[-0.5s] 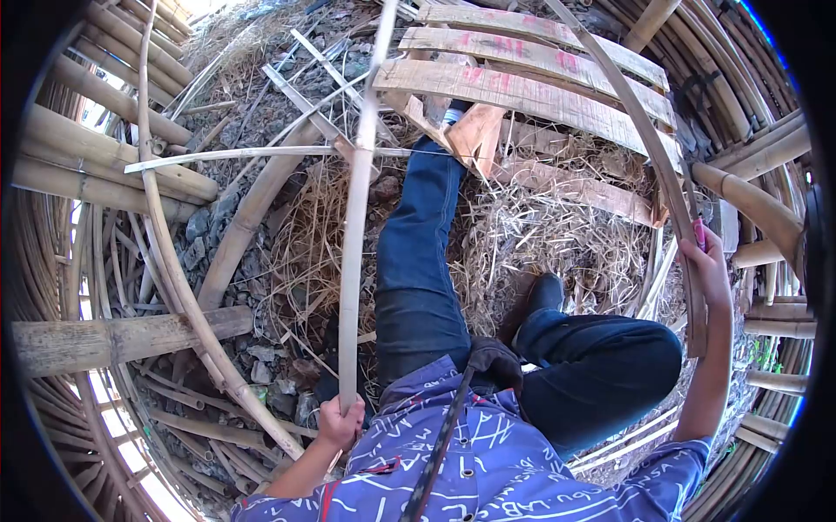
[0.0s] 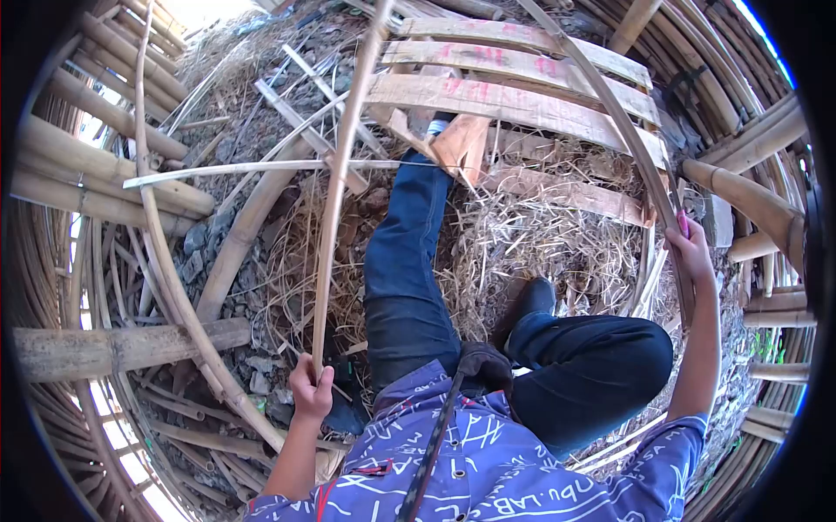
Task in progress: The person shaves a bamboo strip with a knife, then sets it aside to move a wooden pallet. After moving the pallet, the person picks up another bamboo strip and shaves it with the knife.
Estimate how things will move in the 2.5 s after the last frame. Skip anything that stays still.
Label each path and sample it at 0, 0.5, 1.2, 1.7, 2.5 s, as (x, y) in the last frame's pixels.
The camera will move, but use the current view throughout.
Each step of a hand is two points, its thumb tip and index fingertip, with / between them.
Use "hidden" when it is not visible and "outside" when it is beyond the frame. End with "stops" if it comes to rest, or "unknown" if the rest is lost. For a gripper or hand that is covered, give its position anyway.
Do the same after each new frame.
pale bamboo strip: (336, 185) (422, 207) (467, 257) (463, 276) (470, 275)
brown bamboo strip: (635, 144) (695, 184) hidden hidden hidden
knife with pink handle: (681, 218) (698, 325) (574, 313) (507, 286) (518, 286)
left hand: (329, 361)/(320, 372) (371, 352)/(355, 358) (475, 367)/(456, 341) (358, 434)/(356, 440) (313, 462)/(313, 468)
right hand: (667, 226)/(667, 226) (685, 324)/(685, 325) (533, 312)/(538, 311) (455, 315)/(482, 315) (465, 315)/(486, 313)

